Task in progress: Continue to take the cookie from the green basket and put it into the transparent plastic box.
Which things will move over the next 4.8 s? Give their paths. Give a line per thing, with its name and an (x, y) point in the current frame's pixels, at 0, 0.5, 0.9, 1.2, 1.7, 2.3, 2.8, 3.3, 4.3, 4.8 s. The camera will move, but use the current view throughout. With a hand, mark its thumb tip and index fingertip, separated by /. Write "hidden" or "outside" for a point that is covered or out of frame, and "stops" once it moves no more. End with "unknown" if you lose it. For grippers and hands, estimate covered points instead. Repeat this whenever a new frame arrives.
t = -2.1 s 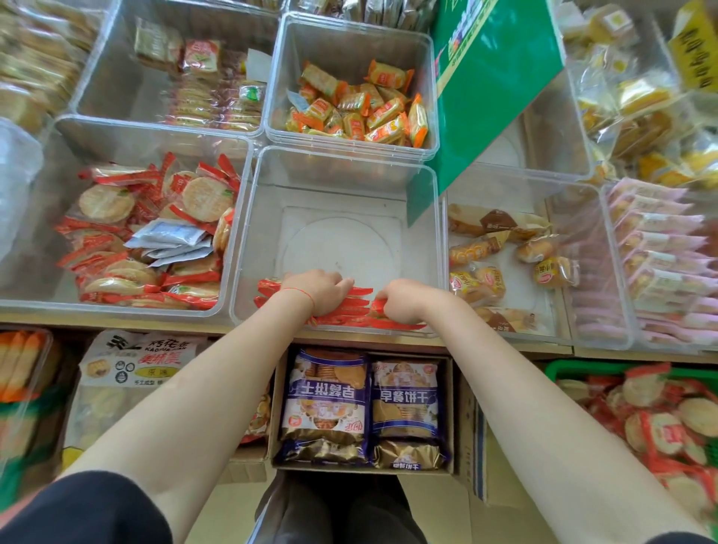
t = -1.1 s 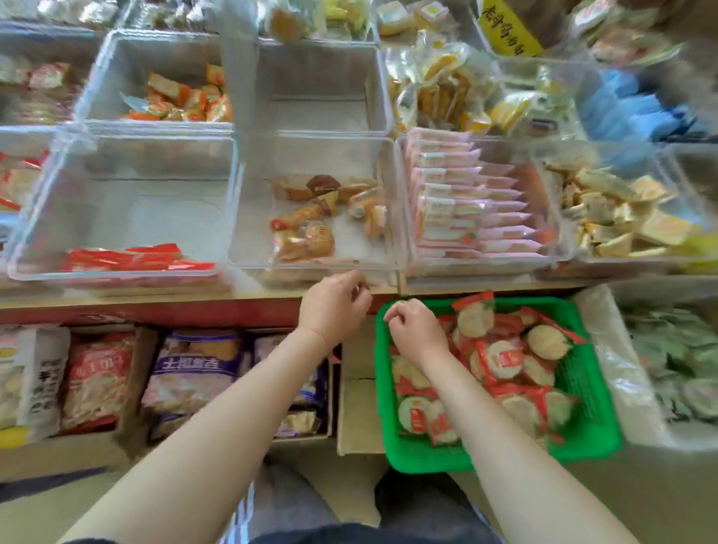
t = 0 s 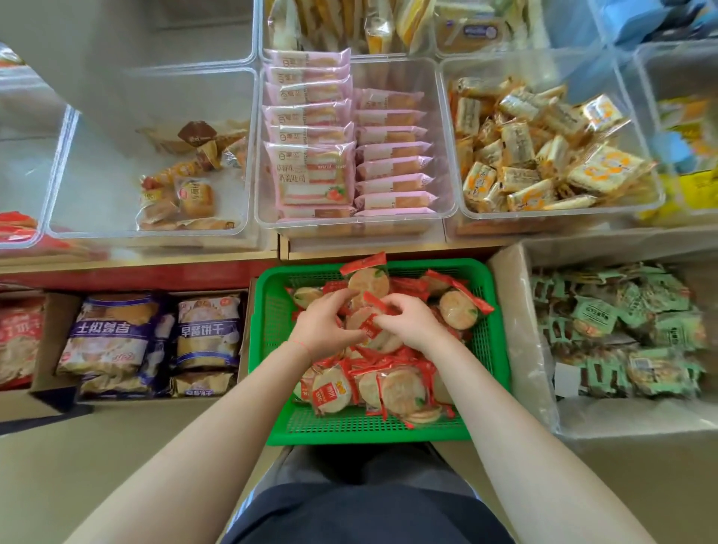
round cookie in red-edged wrapper: (365, 319) (316, 316) (312, 291) (307, 293) (135, 283) outside outside outside (12, 214) hidden
round cookie in red-edged wrapper: (368, 280) (362, 285) (337, 291) (344, 294) (163, 275) outside (1, 213) hidden hidden hidden
left hand: (366, 331)/(357, 295) (316, 320)/(314, 318) (331, 304)/(328, 292) (314, 294)/(310, 278) (125, 299)/(135, 267) outside outside outside outside/(21, 209) (2, 195)/outside
right hand: (374, 315)/(376, 300) (368, 289)/(381, 281) (320, 314)/(345, 302) (328, 293)/(355, 271) (163, 268)/(178, 267) outside (18, 201)/(23, 205) outside (27, 202)/(30, 202) (43, 226)/(54, 233)

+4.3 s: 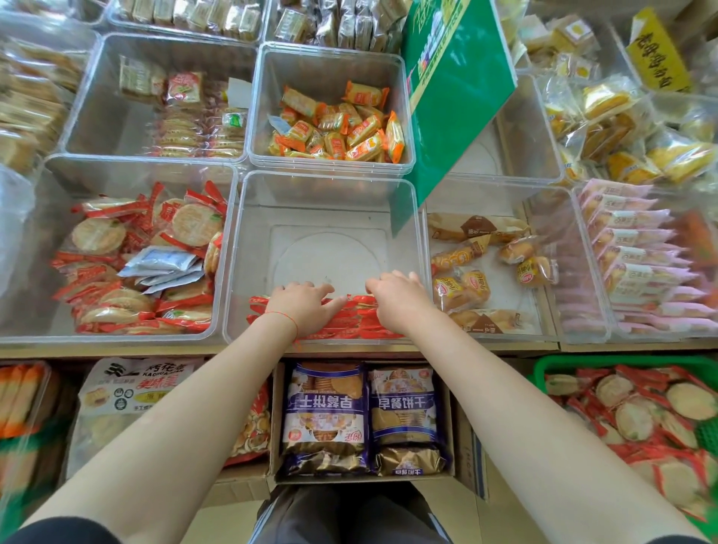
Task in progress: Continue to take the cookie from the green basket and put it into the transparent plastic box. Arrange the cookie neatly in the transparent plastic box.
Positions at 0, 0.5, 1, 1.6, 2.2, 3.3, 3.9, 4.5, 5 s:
round cookie in red-edged wrapper: hidden hidden hidden (631, 396) (612, 426) (599, 421) (343, 397) (297, 254) (291, 300)
round cookie in red-edged wrapper: hidden hidden hidden hidden (625, 426) (657, 429) (438, 414) (393, 283) (330, 269)
left hand: (346, 296)/(331, 290) (444, 304)/(435, 322) (599, 396)/(598, 403) (633, 418)/(607, 388) (619, 397)/(601, 400) (628, 401)/(620, 397) (336, 376)/(346, 382) (283, 267)/(293, 245) (294, 293)/(286, 296)
right hand: (383, 294)/(368, 290) (462, 332)/(461, 337) (620, 403)/(606, 389) (632, 390)/(635, 394) (626, 424)/(611, 396) (641, 418)/(620, 396) (439, 418)/(430, 367) (404, 284)/(402, 278) (342, 274)/(343, 264)

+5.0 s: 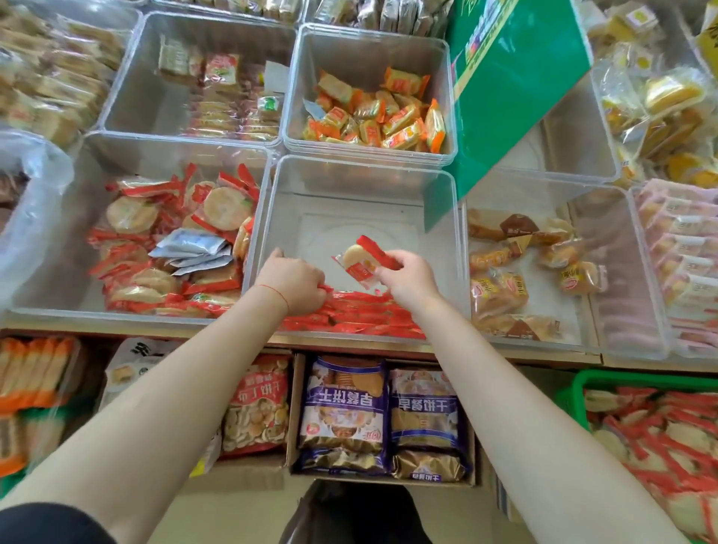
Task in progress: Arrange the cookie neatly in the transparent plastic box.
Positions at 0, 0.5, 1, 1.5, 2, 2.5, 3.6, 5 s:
round cookie in red-edged wrapper: (365, 261) (323, 280) (353, 292) (393, 308) hidden hidden hidden hidden
round cookie in red-edged wrapper: hidden hidden hidden hidden hidden outside (658, 488) (379, 305)
round cookie in red-edged wrapper: hidden hidden hidden hidden hidden hidden (713, 483) (453, 328)
left hand: (323, 284)/(315, 287) (315, 292)/(314, 257) (350, 285)/(345, 250) (603, 395)/(587, 393) (662, 468)/(657, 471) (691, 468)/(660, 446) (658, 467)/(639, 462) (367, 321)/(372, 311)
right hand: (375, 267)/(376, 257) (333, 279)/(312, 274) (390, 279)/(372, 269) (610, 393)/(596, 393) (685, 488)/(687, 484) (717, 454)/(705, 448) outside/(714, 477) (467, 343)/(457, 312)

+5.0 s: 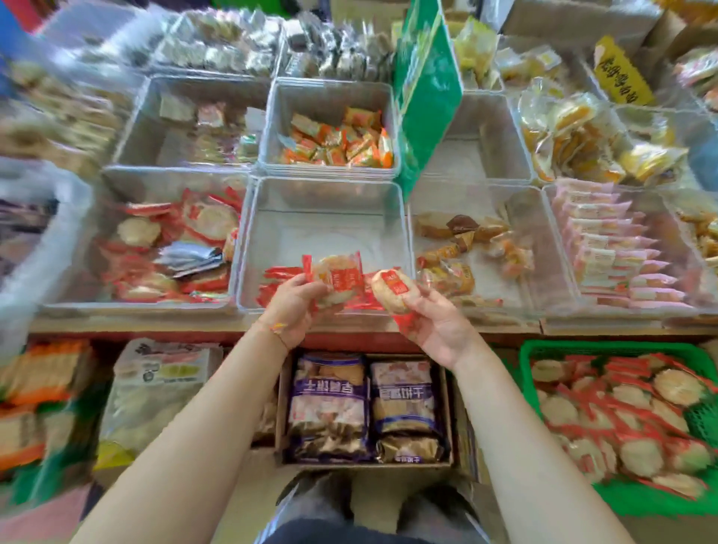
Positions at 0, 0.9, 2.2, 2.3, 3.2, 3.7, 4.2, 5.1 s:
round cookie in red-edged wrapper: (335, 277) (313, 237) (315, 270) (319, 271) (344, 267) hidden hidden hidden
left hand: (329, 293)/(331, 283) (300, 243)/(311, 231) (303, 258)/(299, 272) (302, 260)/(298, 272) (431, 282)/(429, 290) (595, 381)/(593, 385) (606, 423)/(599, 424) (630, 429)/(621, 433)
right hand: (403, 299)/(398, 281) (335, 260)/(341, 230) (322, 266)/(314, 274) (324, 265)/(323, 277) (453, 287)/(442, 292) (610, 382)/(600, 379) (641, 426)/(636, 426) (653, 455)/(629, 430)

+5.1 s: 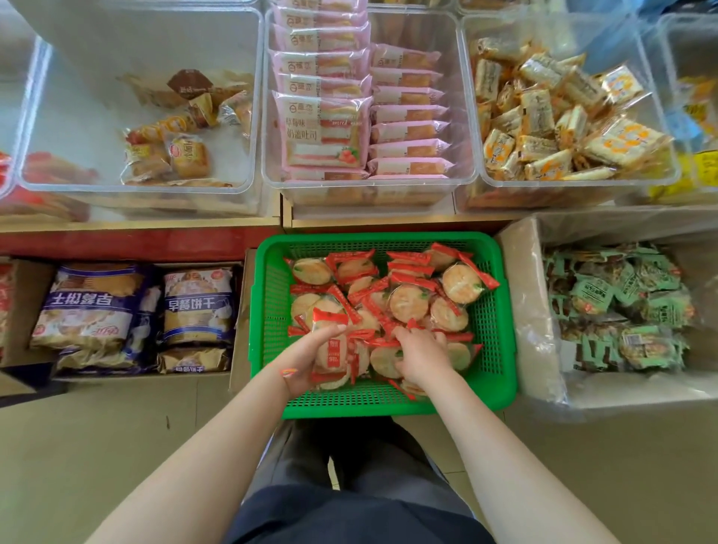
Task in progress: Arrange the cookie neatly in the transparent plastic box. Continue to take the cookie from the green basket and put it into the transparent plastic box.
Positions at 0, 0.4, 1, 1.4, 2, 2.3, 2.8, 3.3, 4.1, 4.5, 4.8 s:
round cookie in red-edged wrapper: (331, 345) (331, 335) (290, 279) (152, 277) outside outside outside (8, 149) (2, 142) stops
round cookie in red-edged wrapper: hidden (378, 304) (348, 289) (185, 255) outside outside outside hidden hidden hidden hidden
left hand: (348, 330)/(354, 336) (333, 318)/(340, 320) (298, 257)/(312, 266) (157, 254)/(178, 256) outside outside outside outside/(8, 154) outside (164, 212)/(177, 219) (305, 312)/(310, 315)
right hand: (402, 357)/(392, 332) (377, 315)/(392, 310) (337, 288)/(352, 267) (185, 248)/(209, 233) outside outside outside (7, 146)/(22, 142) outside (219, 246)/(211, 250) (360, 323)/(364, 321)

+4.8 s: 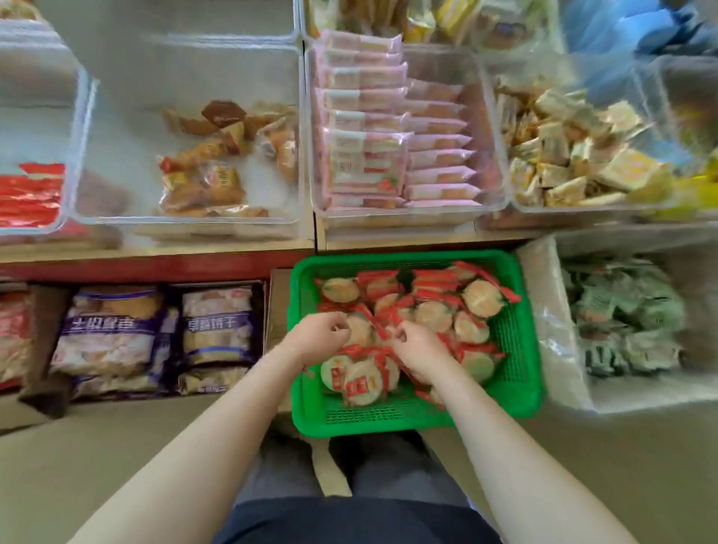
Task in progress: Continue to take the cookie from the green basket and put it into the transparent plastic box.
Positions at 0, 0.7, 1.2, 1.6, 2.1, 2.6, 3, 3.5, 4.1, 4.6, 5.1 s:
round cookie in red-edged wrapper: (362, 382) (365, 384) (378, 345) (399, 338) (385, 328) (416, 313) (372, 274) outside outside outside outside
round cookie in red-edged wrapper: hidden (398, 384) (439, 340) (437, 332) (442, 319) (463, 276) (428, 280) (96, 251) outside outside hidden
left hand: (345, 332)/(348, 334) (360, 387)/(344, 360) (374, 342)/(366, 339) (398, 324)/(398, 326) (367, 281)/(367, 310) (415, 271)/(401, 276) (364, 292)/(360, 259) (30, 293)/(40, 291) outside outside outside
right hand: (394, 339)/(395, 336) (375, 368)/(383, 365) (452, 325)/(442, 331) (445, 315)/(431, 317) (452, 305)/(441, 306) (465, 300)/(464, 276) (415, 304)/(414, 276) (73, 239)/(102, 237) outside outside outside

